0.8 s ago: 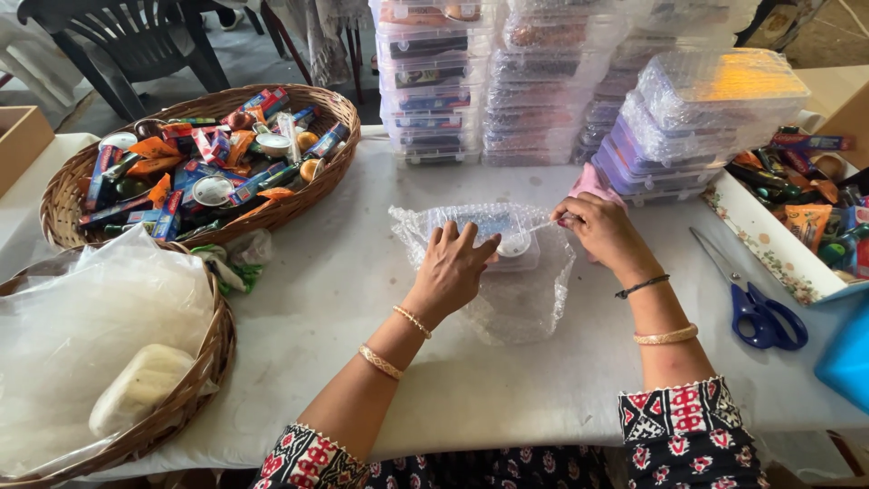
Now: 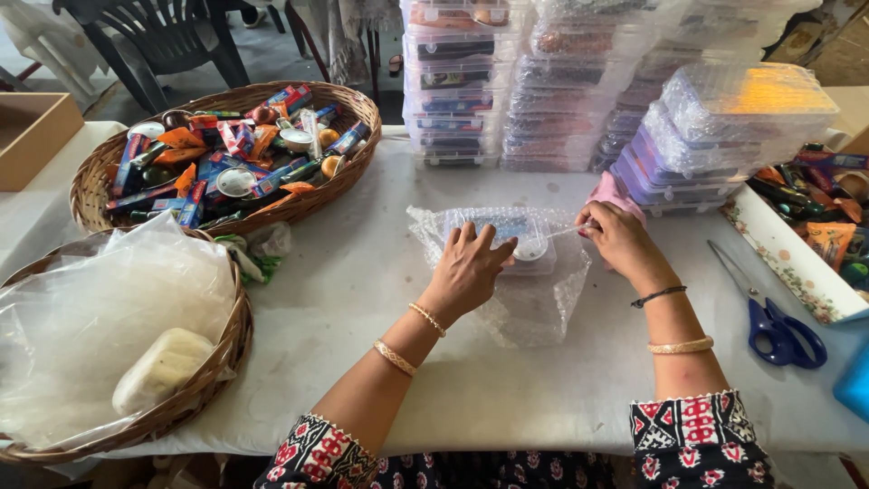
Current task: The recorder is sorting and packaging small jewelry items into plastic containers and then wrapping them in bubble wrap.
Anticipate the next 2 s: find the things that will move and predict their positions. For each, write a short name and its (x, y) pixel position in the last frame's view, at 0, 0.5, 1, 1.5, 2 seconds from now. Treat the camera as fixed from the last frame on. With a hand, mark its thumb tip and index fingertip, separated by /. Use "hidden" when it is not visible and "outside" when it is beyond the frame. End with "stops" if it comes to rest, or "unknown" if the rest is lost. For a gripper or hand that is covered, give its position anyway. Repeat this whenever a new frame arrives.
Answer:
right hand: (582, 228)/(583, 220) (574, 232)/(582, 227) (574, 230)/(583, 227) (576, 233)/(584, 228) (584, 210)/(577, 199)

